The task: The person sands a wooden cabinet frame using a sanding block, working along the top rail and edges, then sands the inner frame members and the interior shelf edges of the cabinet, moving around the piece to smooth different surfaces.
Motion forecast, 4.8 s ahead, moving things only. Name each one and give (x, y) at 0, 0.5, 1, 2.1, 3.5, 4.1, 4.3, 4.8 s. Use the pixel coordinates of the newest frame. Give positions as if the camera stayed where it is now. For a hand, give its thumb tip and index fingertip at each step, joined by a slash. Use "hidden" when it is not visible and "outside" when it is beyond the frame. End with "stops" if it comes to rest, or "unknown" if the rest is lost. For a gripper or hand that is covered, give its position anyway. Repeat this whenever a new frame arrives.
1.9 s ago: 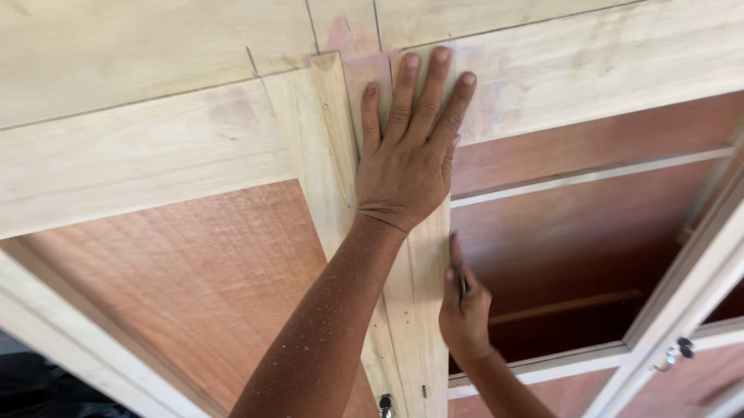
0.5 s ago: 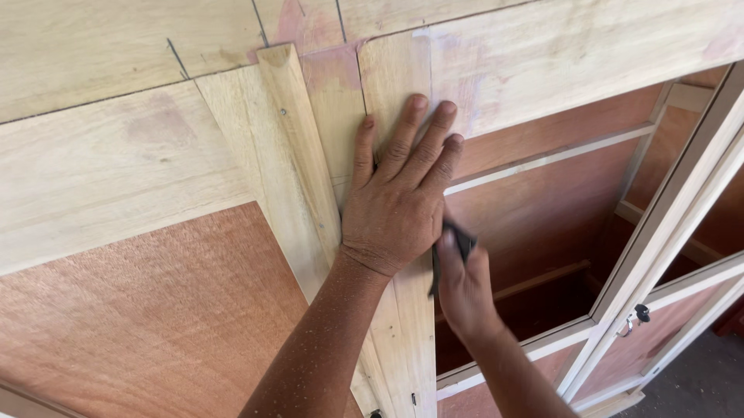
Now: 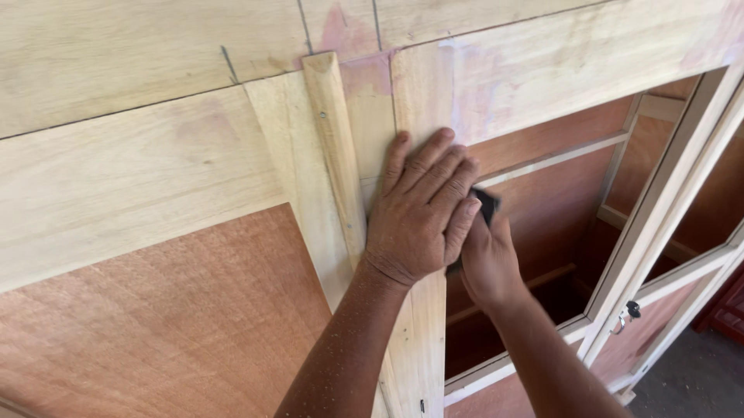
tan sandpaper sheet with dark grit side: (478, 216) (472, 299) (466, 321) (464, 357) (458, 246) (471, 194) (466, 213) (470, 171)
left hand: (480, 197)/(472, 163) (496, 258)/(474, 233) (495, 270)/(458, 260) (492, 298)/(470, 275) (398, 213)/(397, 155) stops
right hand: (471, 215)/(445, 222) (464, 280)/(449, 300) (461, 300)/(445, 310) (459, 341)/(446, 335) (429, 280)/(435, 233) (428, 233)/(436, 196) (434, 249)/(438, 212) (426, 206)/(426, 164)

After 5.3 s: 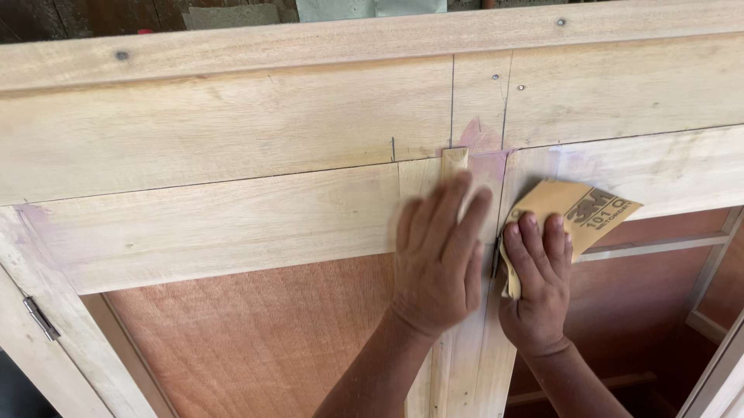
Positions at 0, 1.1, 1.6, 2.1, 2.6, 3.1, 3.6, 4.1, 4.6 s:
tan sandpaper sheet with dark grit side: (561, 221) (537, 292) (518, 314) (529, 258) (520, 258) (527, 243) (508, 164) (511, 202) (527, 337)
left hand: (476, 238)/(481, 186) (474, 225)/(483, 181) (477, 227)/(484, 181) (459, 233)/(467, 186) (451, 237)/(453, 183) (454, 243)/(452, 186) (440, 259)/(444, 199) (415, 267)/(439, 225) (495, 312)/(514, 292)
right hand: (510, 254)/(507, 211) (493, 351)/(488, 304) (475, 364)/(467, 321) (479, 301)/(473, 249) (485, 288)/(460, 248) (488, 285)/(476, 237) (427, 230)/(447, 175) (449, 273)/(470, 224) (458, 378)/(463, 348)

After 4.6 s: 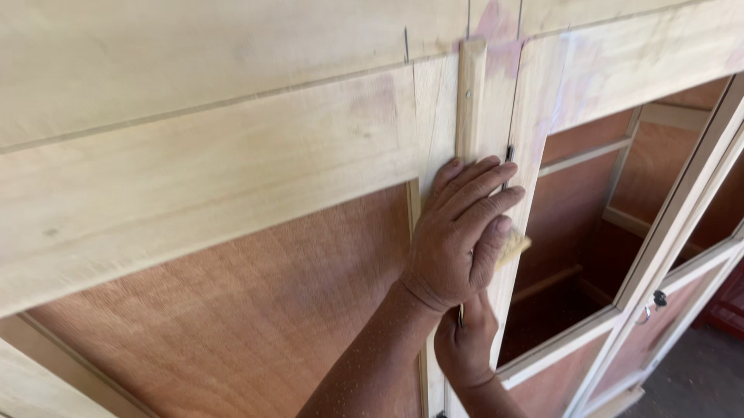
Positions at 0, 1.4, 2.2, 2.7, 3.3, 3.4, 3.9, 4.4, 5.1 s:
tan sandpaper sheet with dark grit side: (510, 248) hidden (498, 364) (507, 356) (522, 241) (524, 242) (552, 278) (552, 251) (538, 274)
left hand: (512, 218)/(521, 197) (533, 286)/(517, 264) (531, 280)/(515, 262) (529, 286)/(512, 267) (527, 297)/(519, 277) (532, 298)/(525, 278) (548, 251)/(549, 203) (558, 271)/(552, 215) (546, 271)/(548, 220)
right hand: (455, 302)/(453, 274) (466, 333)/(464, 326) (499, 354)/(490, 350) (485, 340)/(478, 335) (517, 303)/(497, 291) (514, 304)/(502, 288) (530, 265)/(506, 243) (513, 235)/(503, 212) (522, 263)/(491, 260)

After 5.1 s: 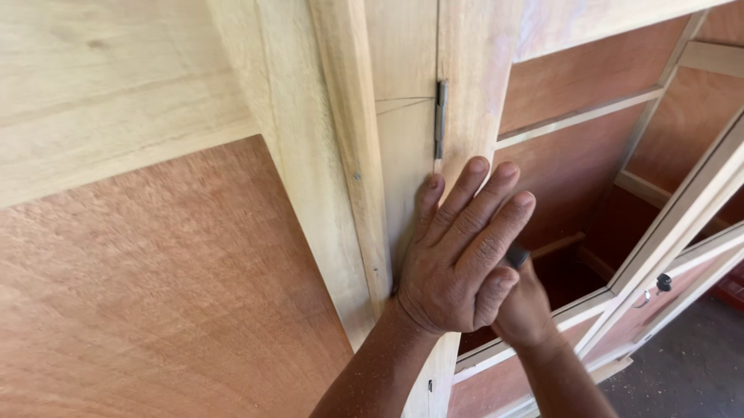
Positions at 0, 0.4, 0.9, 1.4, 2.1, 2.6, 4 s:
tan sandpaper sheet with dark grit side: (516, 255) (469, 364) (465, 374) (462, 378) (524, 248) (517, 213) (464, 372)
left hand: (509, 265)/(524, 190) (523, 285)/(535, 229) (530, 294)/(538, 242) (534, 303)/(540, 249) (530, 292)/(543, 233) (513, 262)/(521, 190) (531, 302)/(539, 252)
right hand: (498, 242)/(462, 235) (474, 309)/(451, 300) (455, 324)/(445, 328) (458, 329)/(443, 327) (498, 257)/(477, 249) (500, 194)/(474, 201) (469, 331)/(460, 327)

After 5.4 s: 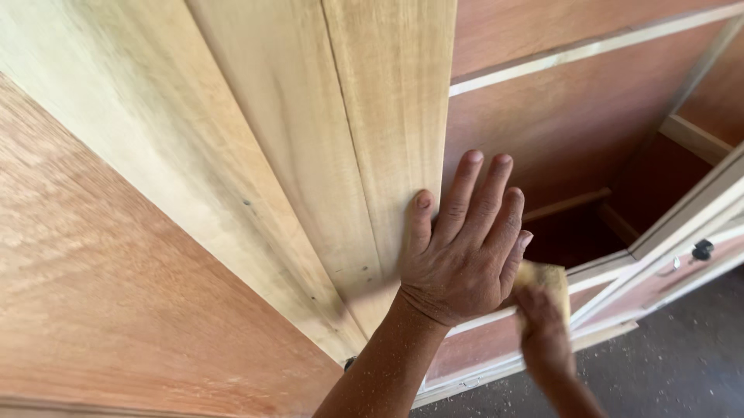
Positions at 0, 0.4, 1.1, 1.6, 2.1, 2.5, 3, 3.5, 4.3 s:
tan sandpaper sheet with dark grit side: (542, 288) (525, 281) (540, 278) (507, 289) (480, 319) (480, 318) (550, 281) (563, 266) hidden
left hand: (532, 233)/(511, 189) (500, 204)/(474, 182) (498, 213)/(474, 190) (509, 215)/(482, 191) (512, 214)/(485, 191) (511, 214)/(486, 193) (509, 215)/(484, 192) (506, 217)/(481, 194) (502, 219)/(478, 196)
right hand: (516, 303)/(505, 275) (517, 302)/(491, 281) (512, 301)/(492, 277) (474, 309)/(456, 288) (442, 335)/(436, 317) (442, 339)/(432, 317) (524, 299)/(503, 274) (532, 286)/(505, 259) (420, 301)/(420, 283)

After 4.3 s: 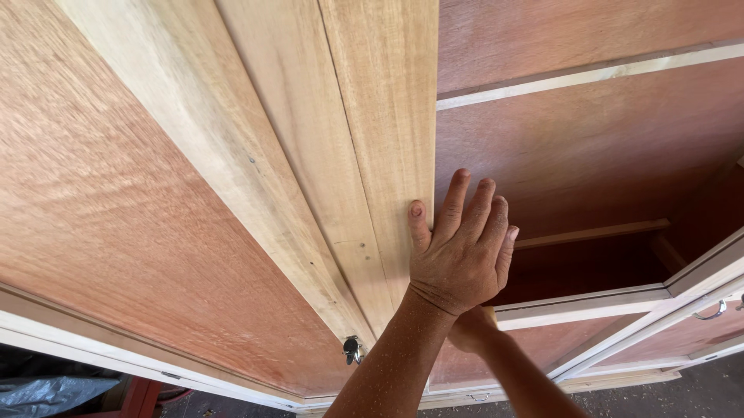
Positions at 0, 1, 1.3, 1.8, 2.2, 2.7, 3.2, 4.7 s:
tan sandpaper sheet with dark grit side: hidden (513, 297) (624, 291) (611, 284) (588, 283) (576, 284) (598, 282) (584, 290)
left hand: (514, 228)/(494, 202) (510, 225)/(490, 202) (502, 220)/(482, 200) (505, 226)/(492, 222) (571, 271)/(551, 244) (513, 337)/(495, 281) (498, 340)/(487, 288) (499, 351)/(485, 293)
right hand: (428, 300)/(433, 284) (503, 319)/(469, 295) (581, 294)/(561, 273) (572, 295)/(558, 276) (561, 295)/(555, 280) (559, 300)/(544, 279) (577, 293)/(557, 272) (589, 298)/(576, 282)

